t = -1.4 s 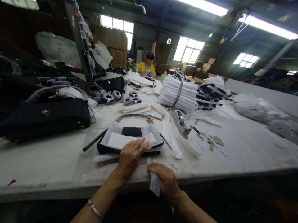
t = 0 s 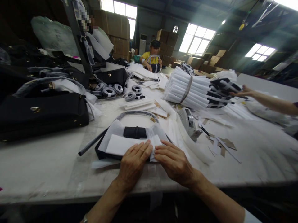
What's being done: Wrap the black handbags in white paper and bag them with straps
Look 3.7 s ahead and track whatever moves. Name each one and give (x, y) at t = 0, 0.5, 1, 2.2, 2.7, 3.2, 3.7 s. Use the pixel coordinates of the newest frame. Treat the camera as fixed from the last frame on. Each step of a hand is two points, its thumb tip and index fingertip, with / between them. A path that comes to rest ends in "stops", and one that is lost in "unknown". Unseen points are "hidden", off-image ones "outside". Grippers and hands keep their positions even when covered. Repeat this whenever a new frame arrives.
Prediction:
translucent white paper strip: (155, 152) (154, 153) (155, 152) (160, 181) (154, 144) (152, 139) (153, 139)
left hand: (149, 161)/(155, 152) (149, 161)/(156, 154) (153, 160)/(156, 155) (152, 162)/(157, 158) (154, 157)/(156, 158) (153, 157)/(156, 152) (156, 157)/(159, 153)
right hand: (164, 164)/(157, 166) (159, 162)/(159, 162) (160, 161)/(159, 163) (167, 178)/(159, 184) (159, 152)/(160, 156) (155, 147)/(157, 147) (152, 143)/(156, 144)

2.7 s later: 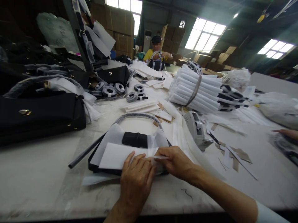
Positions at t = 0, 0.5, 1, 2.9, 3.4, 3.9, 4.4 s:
translucent white paper strip: (156, 156) (154, 147) (155, 148) (155, 152) stops
left hand: (156, 172)/(158, 172) (154, 170)/(158, 164) stops
right hand: (162, 164)/(162, 169) (157, 156)/(160, 157) (154, 151)/(158, 153) unknown

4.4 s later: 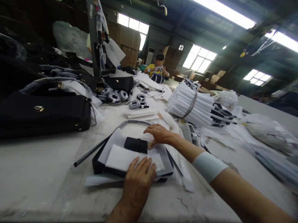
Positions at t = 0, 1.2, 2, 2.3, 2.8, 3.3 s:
black handbag with white padding and strap: (132, 156) (134, 157) (138, 160) (139, 159) (141, 159) (141, 157)
translucent white paper strip: (156, 159) (162, 155) stops
left hand: (157, 175)/(160, 172) (118, 182)/(121, 168) (117, 200)/(125, 185) (119, 190)/(125, 181) (117, 199)/(127, 184) (118, 195)/(131, 179)
right hand: (152, 152)/(148, 136) (131, 192)/(131, 166) (129, 187)/(125, 174) (130, 190)/(126, 174) (135, 186)/(125, 175) (140, 183)/(130, 175)

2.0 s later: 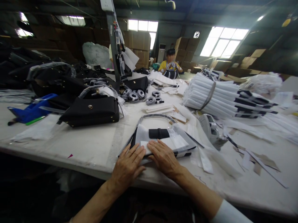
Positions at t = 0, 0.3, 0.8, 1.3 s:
right hand: (154, 161)/(149, 152) (154, 163)/(150, 152) (158, 161)/(150, 152) (162, 159)/(154, 152)

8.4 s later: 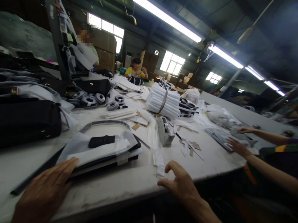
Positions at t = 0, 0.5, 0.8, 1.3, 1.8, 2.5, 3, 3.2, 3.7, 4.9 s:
black handbag with white padding and strap: hidden hidden hidden (93, 144) (91, 142) (79, 139) (86, 140) (89, 141) (100, 136) (115, 148)
translucent white paper strip: (160, 164) (160, 159) (165, 159) (134, 159) (109, 166) (126, 165) (120, 152) (118, 161) (105, 176) (107, 132)
right hand: (162, 184)/(169, 179) (170, 171)/(172, 176) (176, 163)/(181, 167) (128, 183)/(130, 182) (111, 164)/(119, 162) (129, 140)/(131, 130) (120, 148)/(122, 144) (117, 157)/(118, 147) (124, 183)/(115, 173) (107, 136)/(111, 133)

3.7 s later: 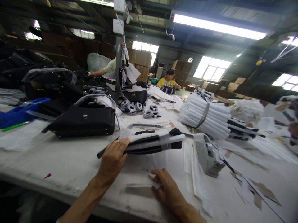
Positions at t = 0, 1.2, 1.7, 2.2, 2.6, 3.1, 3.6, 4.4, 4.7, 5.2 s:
black handbag with white padding and strap: (145, 142) (155, 157) (154, 157) (154, 157) (156, 157) (158, 156) (159, 156) (161, 154) stops
translucent white paper strip: (143, 181) (145, 138) (144, 138) (142, 140) (145, 150) (147, 152) (153, 135) (150, 150) (150, 155) (150, 161)
left hand: (126, 157)/(133, 145) (148, 178)/(154, 168) (145, 178)/(153, 168) (146, 179)/(154, 168) (146, 178)/(153, 168) (144, 176)/(148, 167) (143, 177)/(150, 164) (143, 176)/(148, 163) (146, 177)/(151, 168) (146, 177)/(153, 169)
right hand: (161, 198)/(153, 183) (145, 142)/(148, 140) (149, 141)/(149, 142) (147, 145)/(148, 146) (148, 154)/(146, 156) (152, 167)/(148, 169) (163, 135)/(161, 135) (152, 172)/(145, 171) (159, 180)/(154, 177) (163, 201)/(158, 187)

